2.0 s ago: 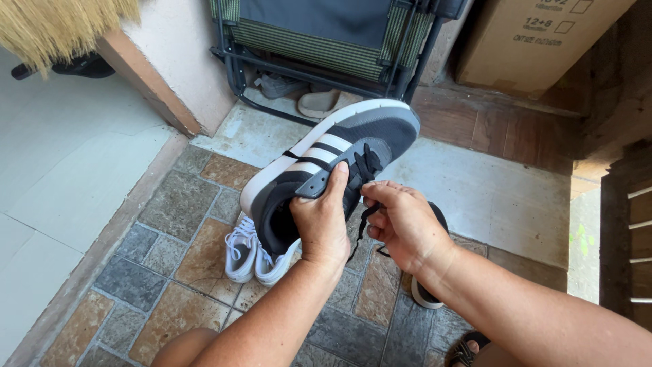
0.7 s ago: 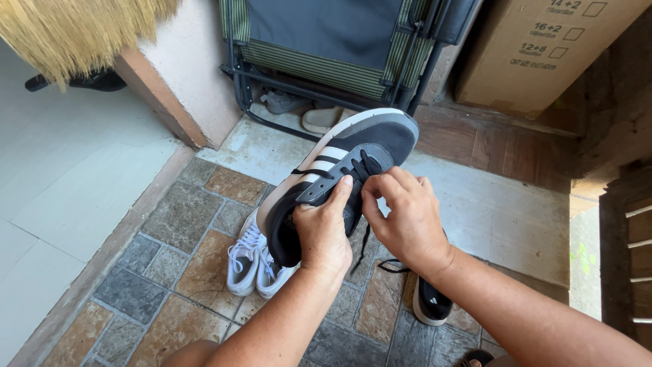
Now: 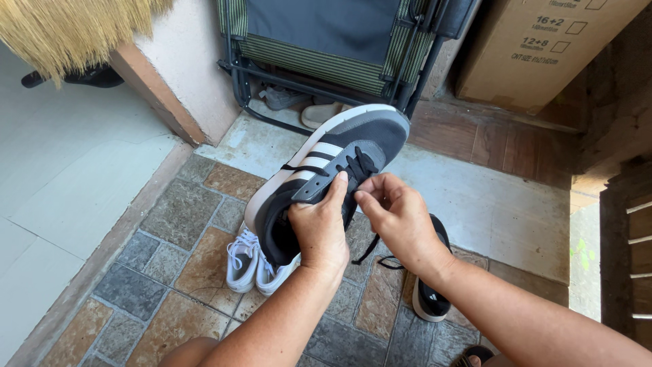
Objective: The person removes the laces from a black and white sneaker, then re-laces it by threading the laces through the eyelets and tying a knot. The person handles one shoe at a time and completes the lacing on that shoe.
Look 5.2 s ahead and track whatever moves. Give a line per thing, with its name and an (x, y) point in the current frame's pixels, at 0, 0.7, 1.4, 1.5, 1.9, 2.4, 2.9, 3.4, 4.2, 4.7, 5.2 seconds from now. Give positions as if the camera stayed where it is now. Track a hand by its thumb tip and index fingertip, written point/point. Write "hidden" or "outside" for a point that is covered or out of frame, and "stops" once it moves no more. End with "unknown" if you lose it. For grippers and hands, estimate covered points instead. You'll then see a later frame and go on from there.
black sneaker with white stripes: (328, 173) (333, 176) (332, 170) (331, 171) (327, 169) (328, 171) (330, 173) (336, 174) (344, 167) (340, 166) (338, 158)
black shoelace: (367, 196) (374, 199) (374, 188) (371, 186) (359, 181) (364, 184) (372, 189) (374, 197) (367, 197) (366, 194) (354, 201)
left hand: (342, 175)/(335, 169) (343, 185)/(353, 187) (337, 181)/(348, 186) (331, 179)/(345, 185) (320, 175)/(334, 174) (328, 178)/(342, 182) (354, 185)/(356, 192) (363, 194)/(365, 202) (344, 179)/(343, 168) (318, 166)/(332, 163) (293, 162)/(315, 155)
right hand: (359, 195)/(360, 197) (373, 194)/(373, 198) (373, 186)/(373, 192) (370, 187)/(373, 188) (362, 192)/(360, 182) (366, 190)/(368, 185) (369, 190)/(368, 185) (373, 181)/(375, 180) (366, 198)/(377, 185) (368, 191)/(378, 186) (354, 201)/(351, 203)

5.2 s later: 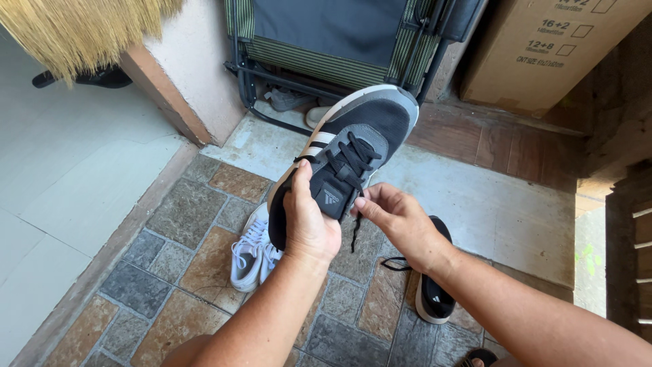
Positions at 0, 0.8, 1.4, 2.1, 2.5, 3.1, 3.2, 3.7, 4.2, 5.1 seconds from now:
black sneaker with white stripes: (344, 158) (330, 149) (323, 151) (359, 214) (373, 227) (386, 235) (390, 241) (382, 244) stops
black shoelace: (360, 202) (359, 208) (380, 214) (475, 208) (476, 202) (476, 195) (479, 195) (410, 236) (402, 242) (402, 247)
left hand: (299, 162)/(322, 156) (293, 152)/(308, 143) (319, 167)/(310, 147) (359, 218)/(357, 213) (373, 229)/(362, 228) (386, 254)/(389, 246) (387, 259)/(392, 252) (383, 265)/(382, 257) (380, 268)/(380, 261) (376, 270)/(383, 265)
right hand: (359, 202)/(357, 204) (361, 224)/(362, 240) (397, 236)/(398, 246) (582, 190)/(578, 188) unknown

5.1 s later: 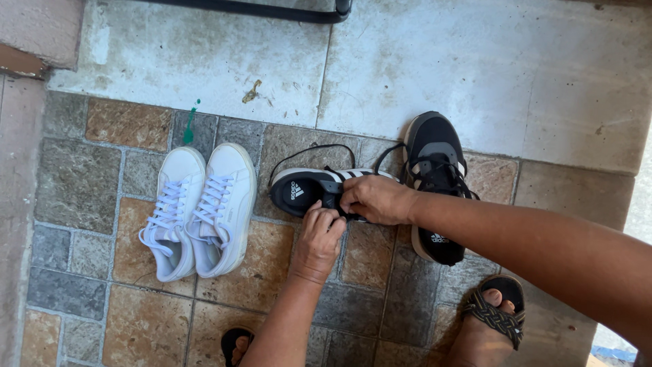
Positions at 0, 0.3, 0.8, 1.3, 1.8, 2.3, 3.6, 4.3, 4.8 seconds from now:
black sneaker with white stripes: (334, 194) (335, 194) (341, 194) (345, 189) (332, 175) (335, 176) (322, 194) stops
black shoelace: (369, 177) (370, 176) (372, 177) (364, 172) (365, 199) (368, 193) (342, 180) (352, 189) (342, 185)
left hand: (335, 225)/(342, 221) (341, 220)/(341, 214) (345, 220)/(336, 214) (343, 210)/(337, 206) (342, 187)/(333, 191) (333, 194)/(330, 187) (315, 216)/(297, 197) (306, 200)/(298, 187) (329, 197)/(326, 187)
right hand: (350, 211)/(346, 211) (351, 214)/(347, 216) (362, 221)/(345, 210) (362, 214)/(350, 212) (393, 214)/(392, 217) (387, 223)/(387, 224) (345, 198)/(336, 179) (360, 193)/(361, 192) (348, 197)/(343, 183)

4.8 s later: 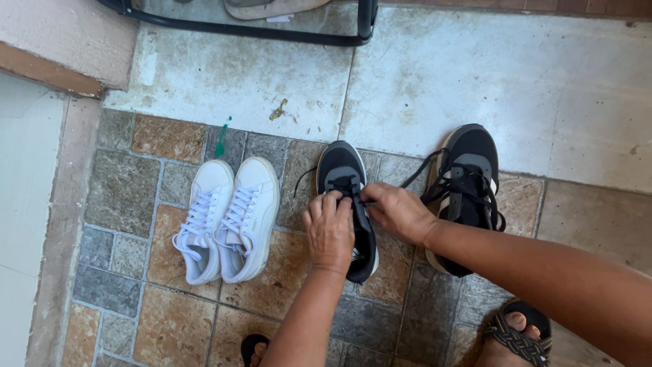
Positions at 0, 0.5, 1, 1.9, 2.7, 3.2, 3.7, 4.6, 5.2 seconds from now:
black sneaker with white stripes: (346, 209) (347, 211) (349, 213) (348, 216) (349, 216) (350, 217) (347, 218) (352, 222) (353, 218)
black shoelace: (363, 197) (361, 193) (362, 198) (365, 203) (362, 203) (372, 213) (377, 219) (389, 207) (385, 212)
left hand: (350, 208)/(348, 199) (353, 214)/(349, 208) (354, 211)/(351, 207) (355, 212)/(351, 212) (352, 208)/(349, 208) (340, 220)/(325, 199) (334, 223)/(321, 202) (353, 229)/(329, 213) (351, 238)/(342, 214)
right hand: (369, 209)/(364, 195) (368, 208)/(362, 194) (381, 214)/(364, 204) (368, 210)/(370, 207) (365, 210)/(367, 208) (377, 216)/(380, 221) (387, 222)/(393, 227) (412, 195)/(421, 213) (384, 245)/(383, 244)

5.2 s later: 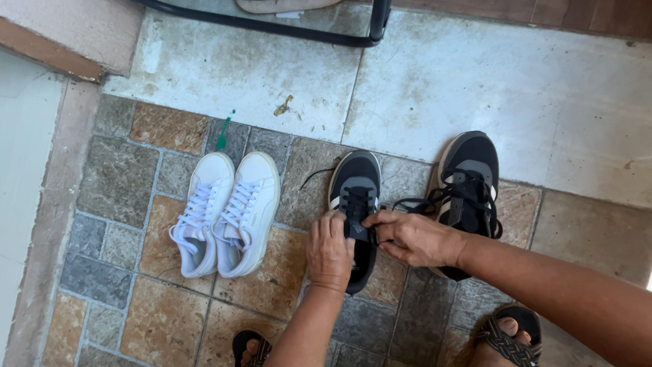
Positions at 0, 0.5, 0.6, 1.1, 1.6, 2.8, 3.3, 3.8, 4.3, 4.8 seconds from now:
black sneaker with white stripes: (354, 219) (357, 218) (355, 218) (360, 218) (357, 216) (361, 214) (361, 219) (367, 214) stops
black shoelace: (387, 214) (400, 198) (411, 188) (495, 160) (497, 151) hidden (465, 159) (363, 211) stops
left hand: (351, 238)/(343, 215) (353, 235)/(356, 219) (352, 236)/(354, 219) (353, 237)/(348, 211) (342, 240)/(340, 216) (388, 210)/(382, 209) (355, 231)/(344, 221) (346, 224)/(344, 219) (352, 227)/(349, 219) (351, 228)/(349, 221)
right hand: (385, 247)/(384, 246) (428, 180)/(429, 193) (467, 154)/(471, 165) outside/(637, 28) outside unknown

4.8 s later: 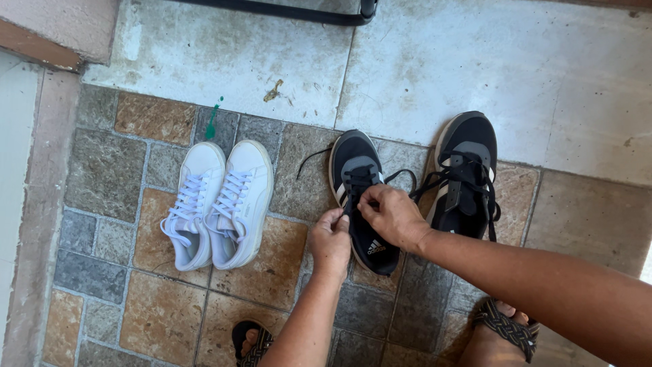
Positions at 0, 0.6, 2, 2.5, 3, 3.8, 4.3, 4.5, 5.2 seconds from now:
black shoelace: (361, 202) (361, 205) (355, 207) (369, 202) (378, 195) (321, 233) (316, 234) (341, 213) (343, 208)
left hand: (346, 217)/(344, 210) (348, 212)/(352, 213) (347, 215)/(342, 210) (346, 206)/(344, 206) (345, 210)/(341, 211) (281, 267)/(275, 262) (285, 278)/(271, 271) (349, 214)/(329, 217) (347, 218)/(332, 206)
right hand: (362, 207)/(366, 206) (362, 211)/(367, 211) (359, 210)/(360, 217) (377, 203)/(379, 214) (404, 183)/(401, 196) (365, 212)/(363, 187) (377, 224)/(369, 182) (382, 225)/(374, 187) (379, 229)/(377, 189)

